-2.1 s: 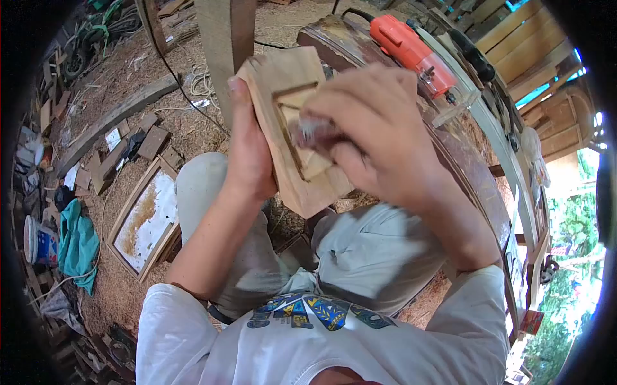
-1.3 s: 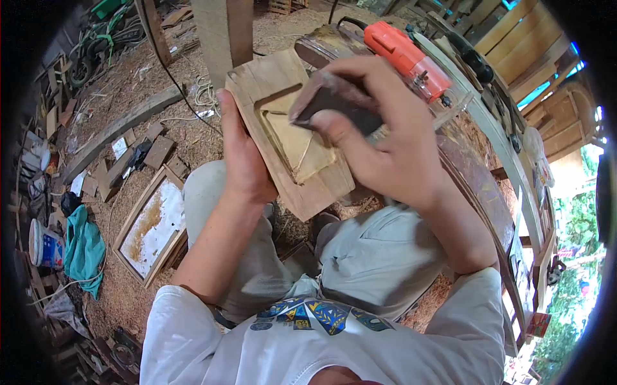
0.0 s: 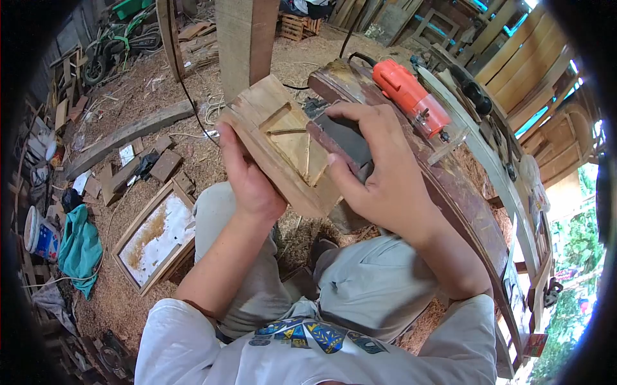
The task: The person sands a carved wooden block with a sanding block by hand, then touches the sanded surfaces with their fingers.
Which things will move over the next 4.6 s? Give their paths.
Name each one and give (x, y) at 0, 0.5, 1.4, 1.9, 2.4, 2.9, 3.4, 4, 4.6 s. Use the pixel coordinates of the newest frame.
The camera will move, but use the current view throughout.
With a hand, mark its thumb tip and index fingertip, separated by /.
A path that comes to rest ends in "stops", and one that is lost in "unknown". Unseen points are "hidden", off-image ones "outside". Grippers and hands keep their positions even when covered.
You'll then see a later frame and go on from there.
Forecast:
carved wooden block: (283, 144) (282, 144) (253, 130) (261, 134) (267, 131) (268, 131) (273, 130) (274, 131) (285, 137)
dark sanding block with reddish edge: (341, 142) (329, 134) (329, 154) (327, 140) (343, 126) (339, 144) (339, 138) (343, 142) (354, 143)
left hand: (212, 124)/(265, 99) (213, 119)/(244, 84) (176, 125)/(210, 84) (184, 130)/(221, 86) (195, 125)/(225, 81) (194, 129)/(222, 84) (200, 127)/(230, 90) (208, 123)/(240, 89) (219, 115)/(264, 91)
right hand: (332, 157)/(334, 109) (321, 153)/(316, 118) (325, 169)/(314, 129) (325, 165)/(312, 123) (337, 142)/(342, 94) (335, 159)/(332, 119) (337, 156)/(325, 129) (345, 161)/(332, 136) (350, 158)/(342, 139)

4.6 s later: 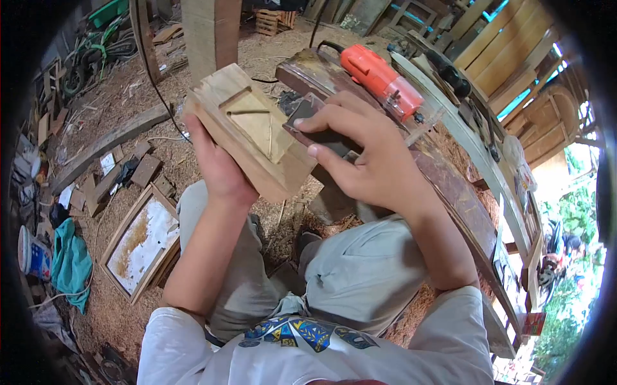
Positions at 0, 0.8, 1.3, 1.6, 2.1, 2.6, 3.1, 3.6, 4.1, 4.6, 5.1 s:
carved wooden block: (251, 130) (265, 138) (284, 147) (268, 138) (228, 126) (223, 127) (226, 124) (232, 125) (233, 123) (235, 123) (247, 126)
dark sanding block with reddish edge: (316, 128) (321, 121) (323, 117) (325, 126) (320, 143) (317, 141) (314, 159) (311, 163) (319, 154) (321, 148) (340, 111)
left hand: (183, 114)/(228, 85) (194, 112)/(242, 84) (208, 119)/(255, 88) (183, 121)/(227, 79) (148, 142)/(175, 74) (145, 174)/(159, 84) (149, 161)/(167, 78) (154, 148)/(171, 75) (156, 144)/(179, 68) (155, 150)/(178, 71) (173, 117)/(218, 82)
right hand: (314, 144)/(304, 125) (309, 125)/(310, 82) (307, 118)/(318, 74) (306, 126)/(314, 82) (309, 136)/(308, 102) (301, 126)/(310, 109) (294, 144)/(300, 130) (294, 155)/(298, 137) (298, 145)/(303, 130) (300, 132)/(305, 121) (339, 90)/(343, 69)

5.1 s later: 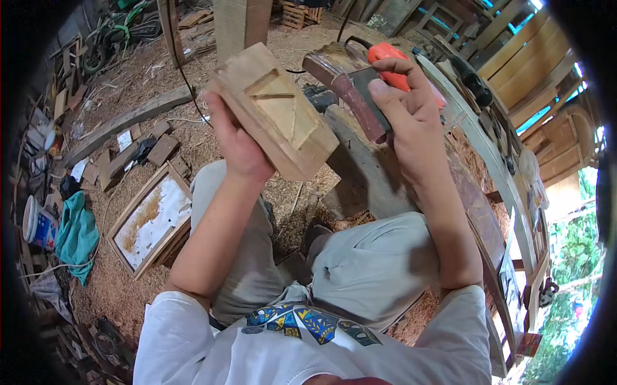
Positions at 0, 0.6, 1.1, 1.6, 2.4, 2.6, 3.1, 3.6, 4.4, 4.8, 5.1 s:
carved wooden block: (273, 110) (281, 118) (278, 119) (283, 121) (283, 123) (283, 124) (282, 124) (282, 124) (287, 125) (294, 125) (285, 124)
dark sanding block with reddish edge: (366, 103) (344, 123) (329, 132) (332, 126) (333, 129) (336, 127) (332, 129) (329, 133) (333, 139) (345, 110) (326, 140)
left hand: (200, 94)/(247, 65) (232, 86)/(276, 72) (235, 82)/(277, 71) (248, 78)/(288, 72) (243, 79)/(295, 76) (243, 76)/(295, 74) (242, 75)/(291, 73) (243, 77)/(290, 73) (258, 77)/(299, 76) (246, 79)/(298, 74) (242, 83)/(300, 76)
right hand: (368, 82)/(372, 63) (332, 139)/(338, 87) (325, 148)/(322, 115) (328, 142)/(328, 106) (330, 147)/(329, 115) (332, 146)/(330, 113) (330, 146)/(328, 114) (322, 152)/(318, 120) (322, 153)/(319, 123) (337, 122)/(339, 85) (323, 156)/(316, 125)

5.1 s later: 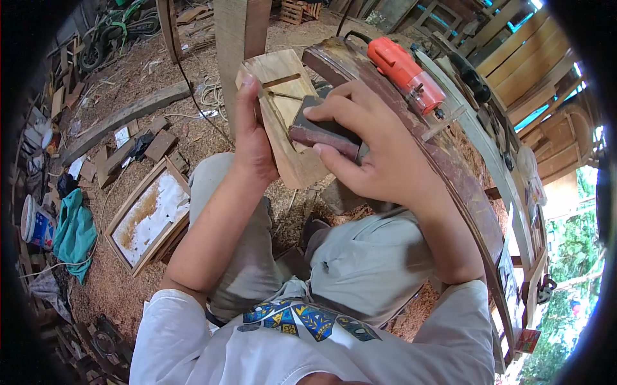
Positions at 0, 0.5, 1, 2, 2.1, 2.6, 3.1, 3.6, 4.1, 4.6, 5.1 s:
carved wooden block: (284, 116) (301, 127) (305, 131) (292, 122) (297, 123) (296, 121) (359, 133) (479, 199) (493, 201) (484, 180) (475, 177)
dark sanding block with reddish edge: (326, 130) (334, 115) (347, 124) (347, 140) (355, 123) (360, 116) (500, 185) (500, 242) hidden hidden hidden
left hand: (242, 75)/(300, 68) (262, 77)/(311, 76) (273, 83)/(313, 81) (266, 78)/(300, 76) (268, 80)/(301, 77) (270, 78)/(294, 72) (292, 71)/(360, 44) (480, 147)/(488, 142) (498, 157)/(510, 167) (469, 138)/(470, 106) (439, 119)/(440, 98)
right hand: (323, 147)/(316, 115) (325, 135)/(325, 117) (329, 142)/(328, 124) (338, 157)/(331, 131) (339, 146)/(334, 121) (340, 128)/(339, 100) (475, 164)/(486, 146) (491, 235)/(502, 232) (511, 217)/(486, 197) (481, 196)/(498, 170) (471, 192)/(489, 170)

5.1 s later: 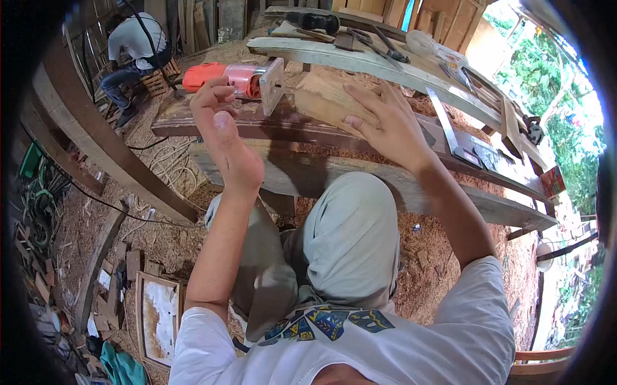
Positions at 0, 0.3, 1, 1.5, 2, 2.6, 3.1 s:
carved wooden block: (342, 101) (343, 99) (358, 106) (367, 111) (363, 107) stops
left hand: (218, 108)/(225, 84) (222, 114)/(227, 86) (330, 106)/(342, 77) (356, 94)/(346, 85) (350, 82)/(346, 80) (347, 76)/(340, 77) (348, 74)/(340, 78)
right hand: (350, 116)/(351, 83) (348, 116)/(350, 86) (369, 81)/(359, 87) (392, 85)/(391, 70) (380, 129)/(368, 117) (368, 134)/(368, 97) (393, 129)/(395, 119)

